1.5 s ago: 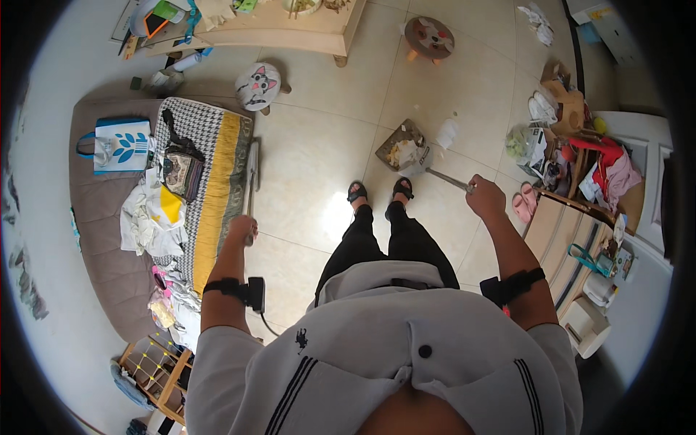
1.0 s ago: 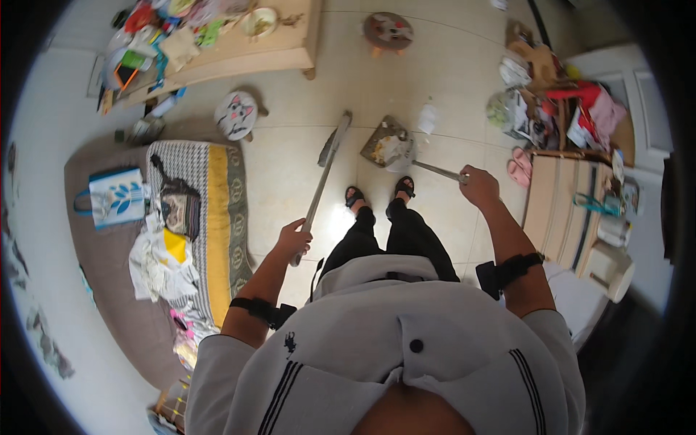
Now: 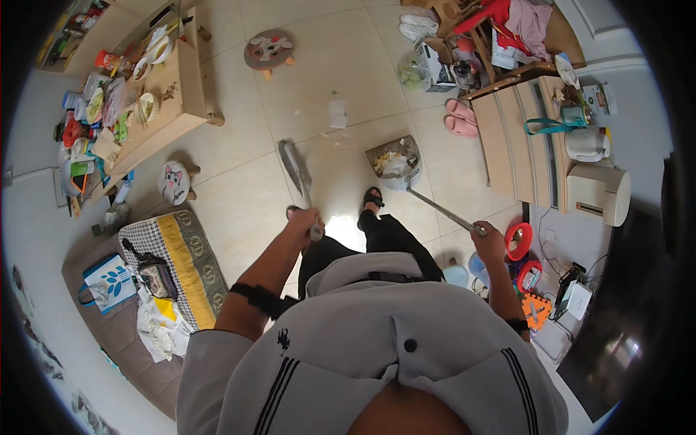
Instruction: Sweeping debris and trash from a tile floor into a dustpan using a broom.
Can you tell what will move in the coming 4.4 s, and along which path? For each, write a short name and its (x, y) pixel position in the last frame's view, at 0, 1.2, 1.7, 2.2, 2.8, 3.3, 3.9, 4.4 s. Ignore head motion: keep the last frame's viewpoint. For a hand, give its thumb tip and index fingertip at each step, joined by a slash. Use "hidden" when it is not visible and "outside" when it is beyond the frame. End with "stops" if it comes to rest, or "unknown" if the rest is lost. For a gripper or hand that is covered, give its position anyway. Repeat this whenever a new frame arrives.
gray long-handled broom: (302, 190) (349, 149) (299, 102) (312, 59) (375, 220) (400, 167) (312, 23) (295, 14)
long-handled dustpan: (396, 164) (437, 145) (428, 179) (420, 210) (426, 258) (412, 247) (390, 118) (374, 19)
white tissue: (337, 113) (337, 113) (337, 107) (335, 8) stops
left hand: (318, 210)/(319, 215) (305, 166)/(312, 166) (258, 106)/(265, 104) (265, 74)/(275, 63) (346, 216)/(347, 218) (376, 171)/(374, 173) (284, 27)/(283, 30) (247, 46)/(247, 45)
right hand: (474, 232)/(477, 226) (471, 263)/(472, 264) (431, 298)/(431, 299) (409, 322)/(407, 325) (396, 360)/(393, 360) (397, 348)/(398, 349) (414, 234)/(417, 236) (437, 111)/(442, 113)

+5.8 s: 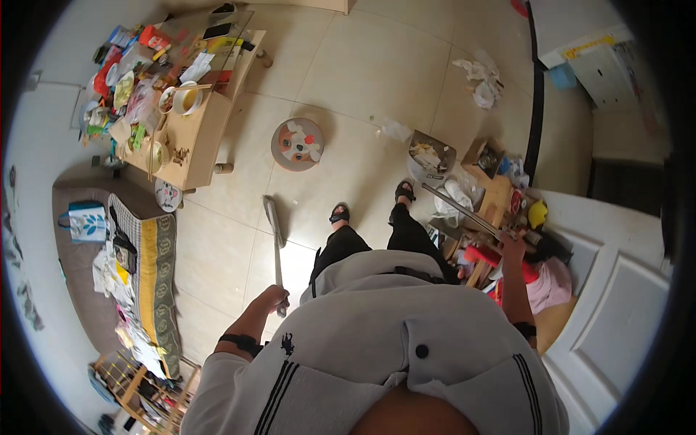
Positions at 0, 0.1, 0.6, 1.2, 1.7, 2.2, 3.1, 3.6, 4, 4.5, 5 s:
gray long-handled broom: (277, 256) (288, 252) (360, 199) (335, 167) (287, 136) (275, 139) (261, 138) (254, 137) (251, 151) (237, 169) (227, 156)
long-handled dustpan: (431, 158) (436, 144) (449, 115) (425, 104) (382, 90) (378, 91) (375, 92) (370, 88) (363, 88) (361, 90) (382, 83)
left hand: (289, 293)/(289, 296) (305, 294)/(304, 297) (369, 247)/(364, 255) (339, 229)/(335, 227) (280, 204)/(281, 198) (272, 207)/(272, 199) unknown
right hand: (502, 231)/(503, 231) (514, 208)/(514, 209) (526, 168)/(526, 166) (503, 141)/(505, 142) (458, 100)/(462, 103) (451, 93)/(454, 95) (442, 88)/(447, 89) (437, 85)/(442, 85) (433, 83)/(439, 82) (433, 87)/(437, 85) (471, 112)/(474, 110)

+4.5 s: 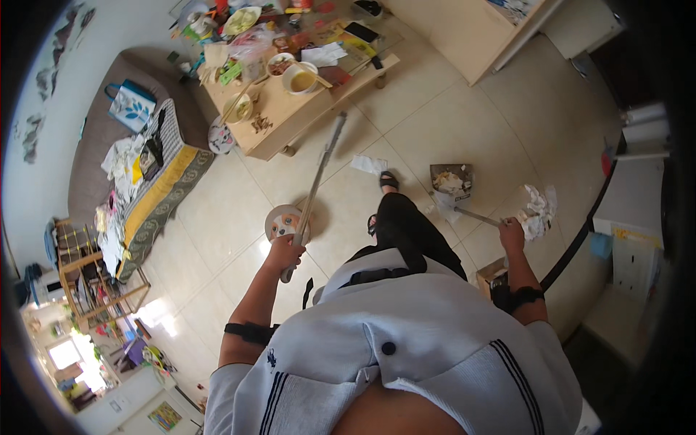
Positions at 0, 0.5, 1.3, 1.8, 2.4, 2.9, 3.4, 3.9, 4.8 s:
gray long-handled broom: (314, 189) (306, 160) (377, 188) (336, 147) (334, 132) (312, 147) (348, 148) (353, 161) (383, 222)
long-handled dustpan: (450, 184) (470, 192) (494, 204) (490, 189) (478, 182) (475, 184) (481, 187) (491, 193) (497, 210)
round lined trash bin: hidden hidden hidden hidden hidden (358, 93) (379, 109) (405, 133) (409, 135)
crumpled white tissue: (369, 164) (369, 164) (369, 164) (369, 164) (369, 164) (369, 164) (369, 164) (369, 164) (423, 206)
left hand: (304, 249)/(302, 241) (310, 183)/(308, 182) (358, 248)/(347, 232) (342, 171)/(340, 170) (342, 155)/(332, 145) (308, 180)/(306, 164) (335, 214)/(332, 197) (331, 222)/(330, 200) (353, 284)/(349, 260)
right hand: (503, 224)/(507, 223) (514, 266)/(518, 264) (525, 268)/(528, 268) (527, 258)/(529, 256) (527, 274)/(528, 272) (528, 273)/(529, 270) (524, 269)/(526, 268) (522, 264)/(525, 263) (532, 256)/(536, 255)

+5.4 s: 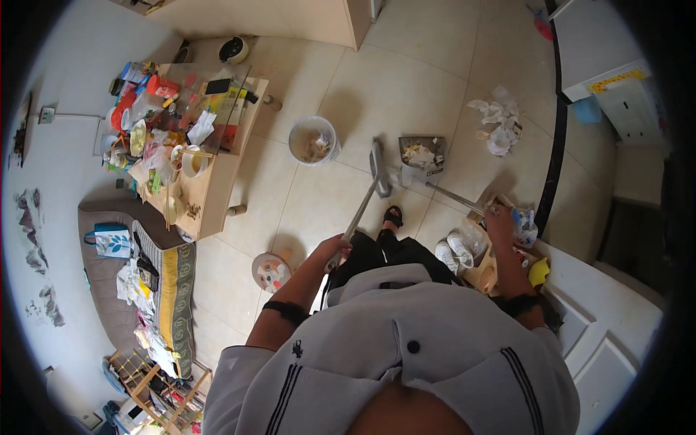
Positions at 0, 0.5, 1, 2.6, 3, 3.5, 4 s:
gray long-handled broom: (363, 204) (348, 143) (314, 79) (256, 65) (304, 69) (260, 57) (240, 68)
long-handled dustpan: (422, 158) (437, 112) (430, 74) (404, 39) (408, 44) (407, 44) (400, 50)
crumpled white tissue: (400, 165) (419, 147) stops
left hand: (348, 247)/(350, 234) (326, 195)/(326, 177) (298, 122)/(297, 114) (259, 84)/(259, 85) (300, 103)/(293, 101) (269, 80)/(262, 79) (245, 83)/(238, 83)
right hand: (489, 211)/(494, 206) (503, 181)/(507, 180) (497, 131)/(502, 135) (471, 64)/(476, 66) (478, 61)/(482, 64) stops

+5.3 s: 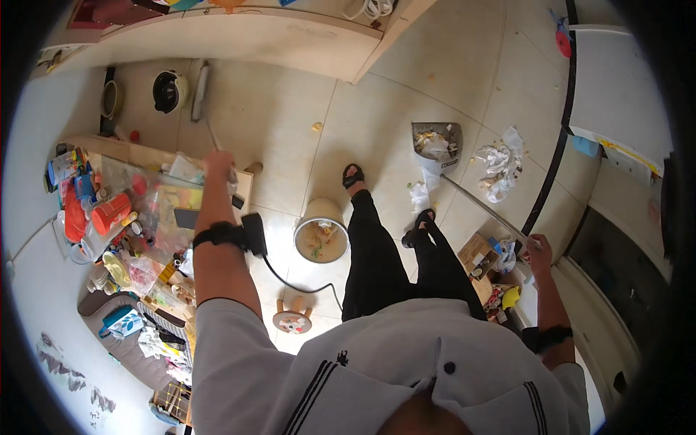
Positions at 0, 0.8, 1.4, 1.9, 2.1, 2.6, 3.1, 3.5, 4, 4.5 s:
gray long-handled broom: (212, 134) (277, 196) (217, 159) (307, 186) (348, 203) (419, 257) (431, 291) (425, 318) (409, 330) (402, 323)
long-handled dustpan: (436, 147) (442, 150) (443, 145) (456, 158) (471, 175) (505, 212) (511, 221) (509, 240) (509, 243) (512, 245)
left hand: (230, 165)/(225, 166) (303, 282)/(286, 261) (248, 150)/(246, 148) (343, 230)/(318, 217) (373, 262)/(353, 243) (423, 304)/(408, 283) (430, 333)/(420, 315) (430, 356)/(419, 343) (413, 358)/(403, 347) (406, 356)/(396, 345)
right hand: (528, 242)/(530, 238) (529, 235)/(531, 232) (524, 244)/(525, 240) (530, 238)/(532, 235) (537, 235)/(538, 232) (554, 259)/(555, 253) (551, 261)/(553, 256) (545, 270)/(547, 264) (536, 268)/(539, 261) (538, 271)/(541, 265)

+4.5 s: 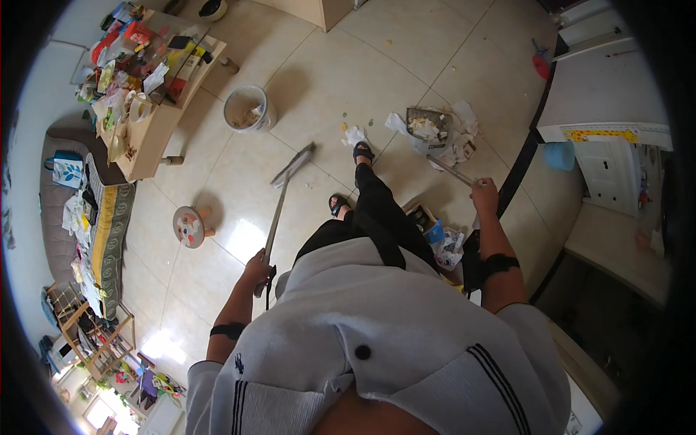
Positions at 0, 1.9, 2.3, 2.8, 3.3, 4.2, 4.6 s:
gray long-handled broom: (277, 212) (369, 193) (306, 241) (359, 190) (385, 144) (330, 108) (364, 76)
long-handled dustpan: (428, 129) (450, 101) (451, 100) (451, 108) (469, 104) (463, 89) (471, 85)
left hand: (268, 270)/(263, 251) (363, 263)/(353, 247) (328, 279)/(311, 274) (372, 228)/(357, 217) (378, 184)/(368, 170) (312, 135)/(310, 126) (322, 91)/(326, 86)
right hand: (475, 182)/(480, 181) (523, 134)/(521, 134) (521, 125)/(521, 125) (526, 131)/(526, 133) (538, 150)/(537, 151) (522, 171)/(523, 174) (503, 195)/(506, 197)

